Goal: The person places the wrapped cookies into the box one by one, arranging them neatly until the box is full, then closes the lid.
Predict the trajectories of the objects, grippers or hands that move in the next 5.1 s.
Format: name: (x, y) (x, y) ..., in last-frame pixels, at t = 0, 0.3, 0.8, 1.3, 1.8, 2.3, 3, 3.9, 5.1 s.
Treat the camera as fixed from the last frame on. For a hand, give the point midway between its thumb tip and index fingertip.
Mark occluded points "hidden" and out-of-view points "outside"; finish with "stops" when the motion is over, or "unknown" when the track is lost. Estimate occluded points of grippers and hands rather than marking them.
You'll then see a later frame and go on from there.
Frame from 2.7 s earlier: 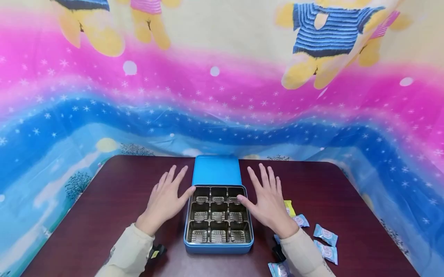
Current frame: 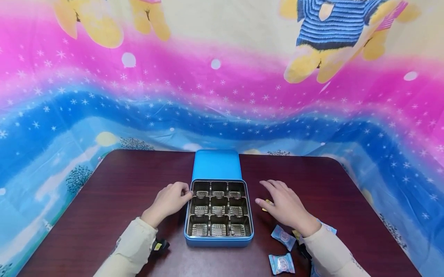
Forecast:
right hand: (261, 192) (267, 193) (282, 196) (293, 200) (307, 209) (320, 217) (325, 222) (328, 228) (328, 228)

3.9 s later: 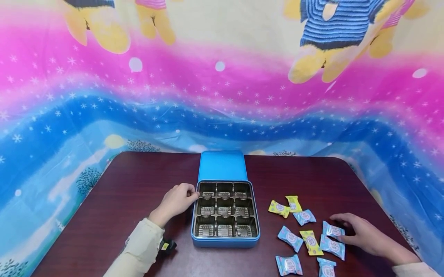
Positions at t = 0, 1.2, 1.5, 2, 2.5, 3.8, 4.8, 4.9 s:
blue wrapped cookie: (333, 230) (331, 229) (332, 228) (331, 228) (332, 228) (324, 216) (306, 217) (304, 217)
right hand: (336, 229) (336, 230) (338, 228) (338, 229) (339, 231) (331, 222) (313, 219) (311, 220)

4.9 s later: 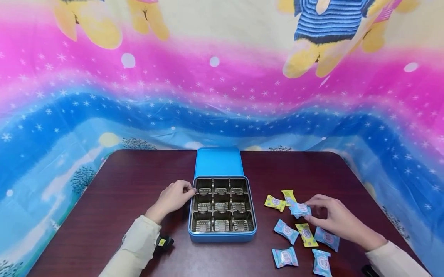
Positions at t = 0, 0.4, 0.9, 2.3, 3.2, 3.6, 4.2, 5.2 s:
blue wrapped cookie: (300, 209) (294, 207) (281, 208) (257, 212) (248, 218) (246, 220) (242, 221) (243, 223)
right hand: (306, 213) (299, 211) (287, 211) (263, 214) (253, 220) (250, 222) (245, 223) (251, 214)

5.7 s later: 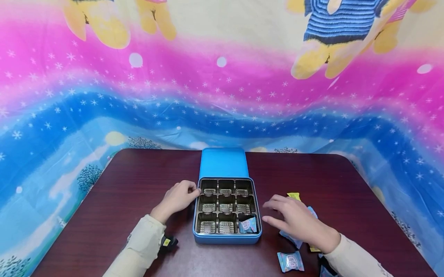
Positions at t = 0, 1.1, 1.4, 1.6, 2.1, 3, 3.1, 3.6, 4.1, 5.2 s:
blue wrapped cookie: (312, 212) (312, 212) (312, 212) (312, 212) (312, 212) (306, 214) (306, 214) (307, 215) (307, 214) (302, 210)
right hand: (265, 215) (296, 211) (301, 210) (303, 210) (307, 210) (312, 213) (311, 214) (313, 215) (314, 214) (309, 209)

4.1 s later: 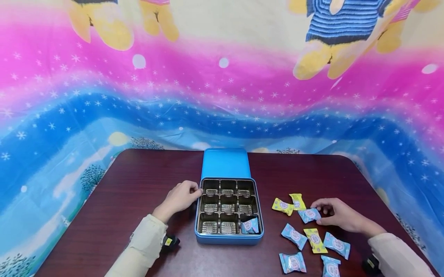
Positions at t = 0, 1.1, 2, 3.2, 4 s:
blue wrapped cookie: (309, 215) (304, 211) (292, 211) (275, 217) (263, 220)
right hand: (317, 215) (311, 210) (300, 211) (282, 215) (270, 219)

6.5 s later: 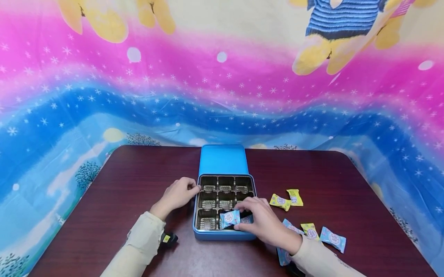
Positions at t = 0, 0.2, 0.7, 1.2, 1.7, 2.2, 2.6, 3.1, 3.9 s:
right hand: (235, 220) (234, 220) (232, 221) (236, 217) (245, 211) (255, 208) (268, 207) (281, 222) (289, 250)

